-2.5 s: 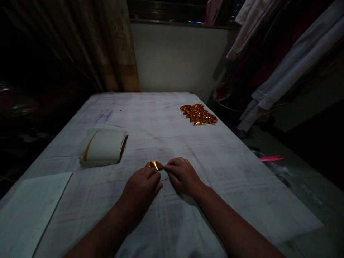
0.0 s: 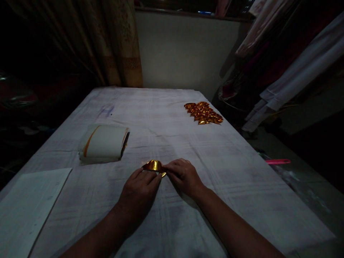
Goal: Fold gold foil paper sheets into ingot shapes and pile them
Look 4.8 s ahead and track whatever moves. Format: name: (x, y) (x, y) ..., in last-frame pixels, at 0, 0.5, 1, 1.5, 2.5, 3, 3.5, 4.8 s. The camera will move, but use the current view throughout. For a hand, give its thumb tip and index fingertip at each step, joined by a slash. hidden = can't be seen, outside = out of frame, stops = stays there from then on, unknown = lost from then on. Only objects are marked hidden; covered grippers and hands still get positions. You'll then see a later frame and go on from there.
left hand: (157, 181)/(163, 177) (157, 182)/(165, 178) (156, 182)/(163, 178) (157, 181)/(163, 176) (153, 189)/(159, 181) (139, 185)/(145, 179) (141, 174)/(147, 168) (146, 169)/(142, 173)

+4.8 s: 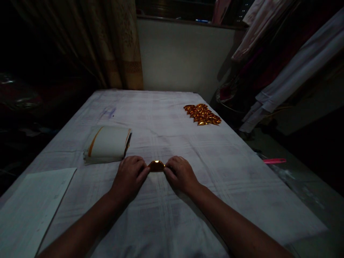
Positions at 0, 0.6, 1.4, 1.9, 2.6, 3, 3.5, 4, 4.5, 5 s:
gold foil paper ingot: (156, 166) (157, 165) (159, 164) (159, 169) (155, 177) (163, 174) (157, 176) (159, 175) (157, 172) (157, 173)
left hand: (149, 168)/(145, 172) (151, 169)/(153, 168) (149, 172)/(150, 174) (149, 168)/(151, 168) (148, 181)/(149, 182) (159, 182)/(161, 177) (144, 189)/(148, 177) (156, 194)/(161, 179) (149, 178)/(146, 176) (153, 177)/(149, 173)
right hand: (166, 168)/(166, 171) (166, 169)/(162, 167) (166, 179)/(163, 164) (168, 166)/(164, 166) (159, 185)/(156, 170) (167, 182)/(166, 167) (166, 182)/(165, 167) (167, 182)/(164, 168) (167, 178)/(165, 169) (167, 177)/(165, 173)

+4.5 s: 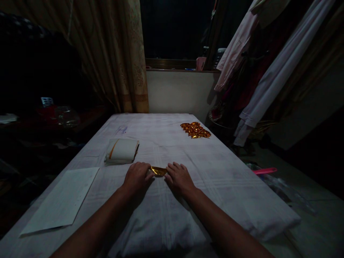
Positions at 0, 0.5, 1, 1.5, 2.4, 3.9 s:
gold foil paper ingot: (158, 171) (158, 172) (158, 156) (159, 156) stops
left hand: (152, 175)/(150, 174) (155, 175)/(152, 172) (154, 157)/(153, 158) (155, 157)/(155, 155) (152, 157)/(152, 155) (152, 156)/(153, 157)
right hand: (165, 175)/(164, 169) (166, 175)/(164, 173) (164, 156)/(161, 157) (165, 156)/(161, 157) stops

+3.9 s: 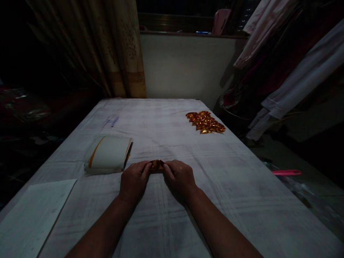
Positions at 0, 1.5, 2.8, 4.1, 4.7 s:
gold foil paper ingot: (157, 166) (177, 128) (179, 114) stops
left hand: (149, 164)/(151, 163) (141, 154)/(143, 161) (141, 155)/(144, 165) (138, 162)/(137, 179) (95, 161)/(97, 153)
right hand: (166, 165)/(162, 167) (187, 128)/(185, 129) (186, 114)/(187, 116) (136, 150)/(132, 139) (119, 168)/(119, 150)

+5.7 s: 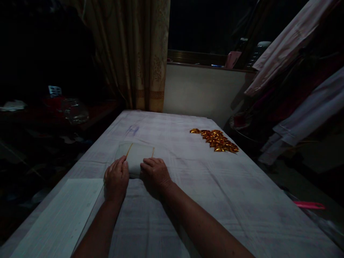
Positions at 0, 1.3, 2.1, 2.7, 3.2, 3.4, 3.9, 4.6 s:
gold foil sheet with white back: (140, 158) (140, 159) (152, 157) (183, 181) (182, 184) (181, 183) (182, 195) (183, 194)
left hand: (125, 163)/(126, 157) (119, 161)/(126, 157) (128, 163)/(127, 156) (166, 183)/(168, 177) (164, 182)/(165, 181) (162, 178)/(163, 177) (166, 184)/(167, 177) (179, 192)/(180, 194)
right hand: (140, 174)/(140, 168) (147, 171)/(146, 175) (170, 160)/(166, 160) (204, 179)/(196, 173) (203, 178)/(197, 175) (203, 178)/(197, 176) (201, 205)/(193, 205) (189, 184)/(187, 186)

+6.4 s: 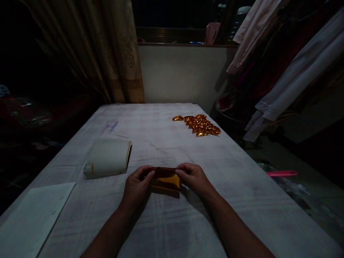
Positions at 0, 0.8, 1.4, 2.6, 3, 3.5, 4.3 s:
left hand: (155, 171)/(154, 171) (154, 173)/(152, 174) (153, 172)/(152, 176) (151, 174)/(152, 171) (153, 176)/(156, 175) (155, 178)/(156, 175) (155, 178)/(156, 175)
right hand: (175, 171)/(174, 173) (175, 172)/(175, 173) (176, 171)/(175, 173) (176, 171)/(174, 172) (173, 175)/(170, 175) (169, 170)/(169, 173) (166, 186)/(169, 174)

